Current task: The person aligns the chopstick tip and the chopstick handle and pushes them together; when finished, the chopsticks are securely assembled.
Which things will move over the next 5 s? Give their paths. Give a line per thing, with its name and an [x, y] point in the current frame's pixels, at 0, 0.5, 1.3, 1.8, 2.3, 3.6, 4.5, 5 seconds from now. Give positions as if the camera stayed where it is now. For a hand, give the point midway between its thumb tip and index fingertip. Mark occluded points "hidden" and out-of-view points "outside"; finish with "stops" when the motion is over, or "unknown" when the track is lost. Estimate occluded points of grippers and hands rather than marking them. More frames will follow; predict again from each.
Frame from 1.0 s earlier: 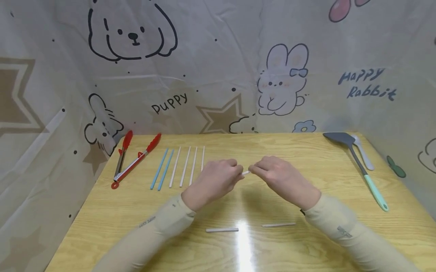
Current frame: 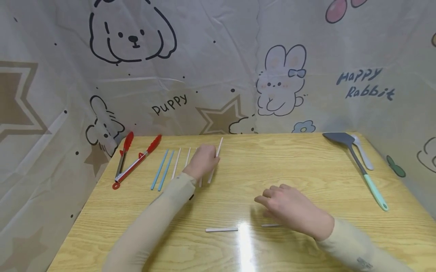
white chopstick handle: [222, 230] [222, 230] [222, 230] [222, 230] [222, 230] [219, 177] [223, 174] [225, 176]
white chopstick tip: [277, 225] [277, 225] hidden hidden [273, 195] [267, 181] [256, 174] [253, 177]
left hand: [216, 160] [213, 164] [211, 160] [212, 161] [226, 200] [223, 178] [226, 174] [228, 177]
right hand: [259, 205] [269, 222] [265, 222] [269, 213] [271, 194] [261, 180] [253, 174] [250, 176]

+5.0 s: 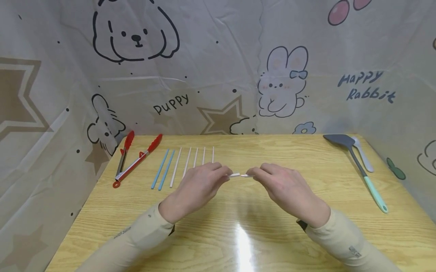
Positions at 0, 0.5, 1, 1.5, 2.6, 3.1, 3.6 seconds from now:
white chopstick handle: [226, 176] [228, 177] [231, 179] [234, 180] [234, 187] [224, 180] [221, 177]
white chopstick tip: [256, 176] [254, 176] [255, 179] [254, 179] [250, 182] [239, 156] [225, 154]
left hand: [229, 177] [230, 178] [230, 179] [231, 180] [235, 186] [233, 169] [221, 162]
right hand: [251, 176] [251, 177] [254, 180] [254, 181] [248, 182] [244, 177] [244, 184]

